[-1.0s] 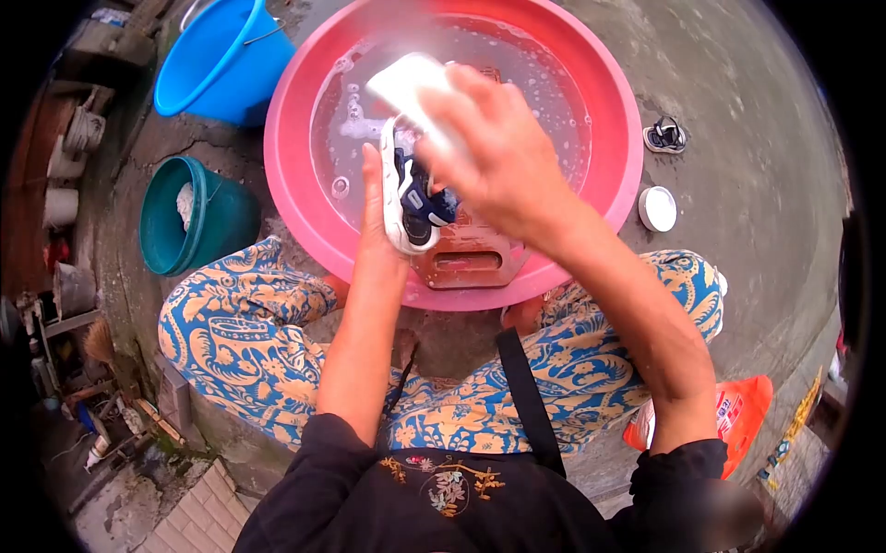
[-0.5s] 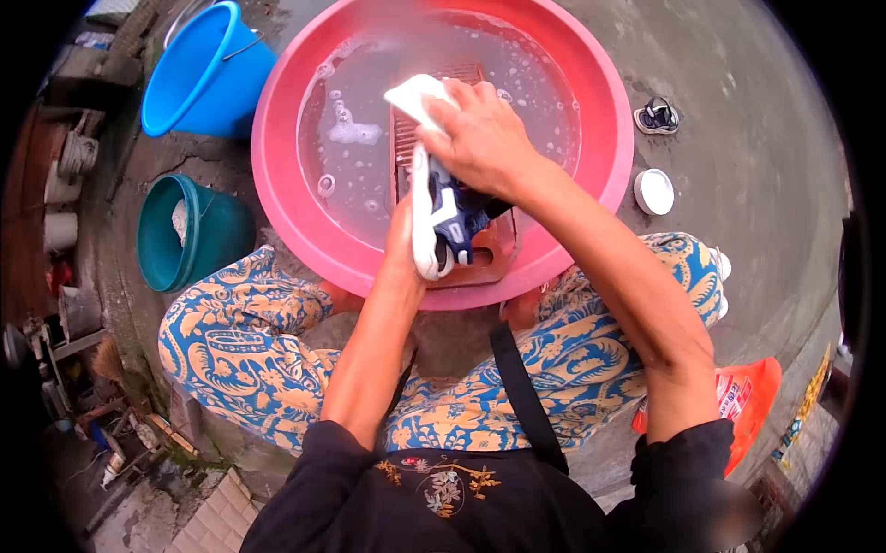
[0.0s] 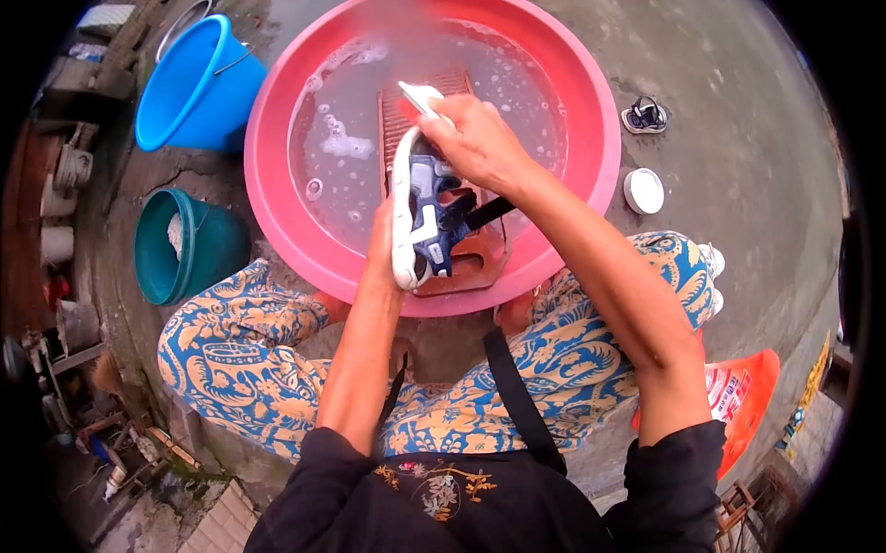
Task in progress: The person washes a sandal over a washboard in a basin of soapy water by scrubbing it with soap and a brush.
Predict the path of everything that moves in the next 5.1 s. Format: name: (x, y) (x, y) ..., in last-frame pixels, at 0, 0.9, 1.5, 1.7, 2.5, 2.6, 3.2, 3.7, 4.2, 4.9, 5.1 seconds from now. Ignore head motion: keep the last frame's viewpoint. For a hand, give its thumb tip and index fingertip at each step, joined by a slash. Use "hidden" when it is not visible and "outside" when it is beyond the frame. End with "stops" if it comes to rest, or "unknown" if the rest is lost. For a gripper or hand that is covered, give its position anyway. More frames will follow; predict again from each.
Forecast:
navy and white sandal: (426, 210) (324, 192) (382, 190) (334, 176) (331, 185) (332, 176) (354, 170) (375, 162) (352, 159) (446, 195) (418, 220)
white scrub brush with red bristles: (425, 106) (362, 218) (392, 174) (357, 219) (387, 161) (382, 162) (398, 93) (426, 131) (402, 137) (440, 97) (404, 123)
left hand: (412, 174)/(436, 163) (285, 197)/(307, 163) (340, 181)/(372, 157) (307, 188)/(349, 161) (305, 187)/(322, 165) (307, 186)/(325, 162) (345, 174)/(360, 153) (378, 172)/(387, 156) (313, 169)/(355, 133) (408, 172)/(435, 161) (399, 173)/(420, 162)
right hand: (422, 119)/(430, 113) (380, 246)/(376, 209) (393, 211)/(392, 180) (377, 249)/(370, 209) (393, 187)/(394, 153) (391, 191)/(391, 151) (389, 129)/(400, 90) (415, 126)/(404, 116) (408, 159)/(404, 129) (426, 127)/(432, 117) (408, 156)/(415, 125)

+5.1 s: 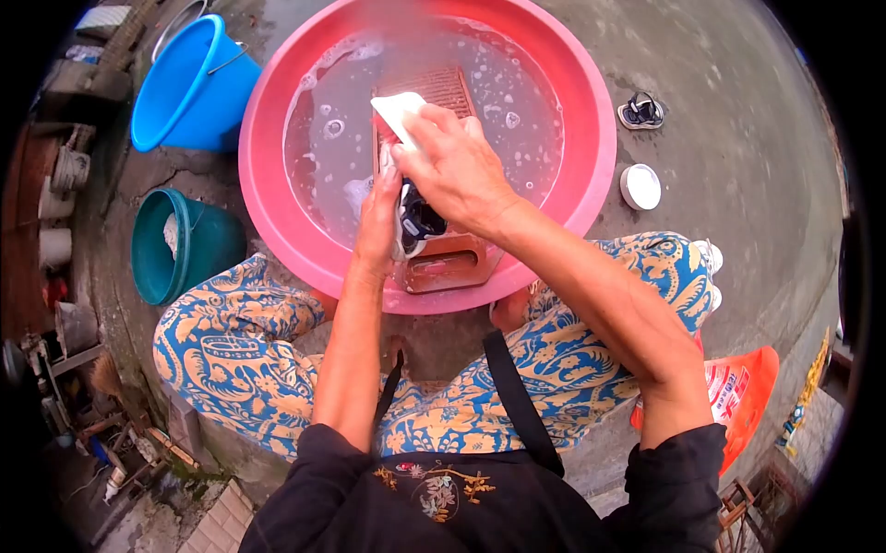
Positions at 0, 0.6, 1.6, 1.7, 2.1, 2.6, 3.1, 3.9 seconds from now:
navy and white sandal: (415, 214) (392, 172) (391, 196) (374, 216) (379, 185) (326, 160) (387, 200) (341, 157)
white scrub brush with red bristles: (400, 118) (453, 120) (396, 98) (366, 142) (413, 104) (344, 202) (384, 152) (501, 101)
left hand: (396, 167)/(417, 157) (343, 166)/(410, 145) (394, 180)/(416, 132) (372, 173)/(396, 141) (379, 176)/(405, 147) (329, 176)/(353, 167) (372, 173)/(381, 164) (329, 158)/(327, 156)
right hand: (405, 149)/(412, 120) (450, 108)/(440, 118) (399, 152)/(393, 107) (388, 194)/(379, 150) (410, 156)/(413, 112) (374, 248)/(353, 200) (399, 197)/(397, 153) (499, 116)/(516, 78)

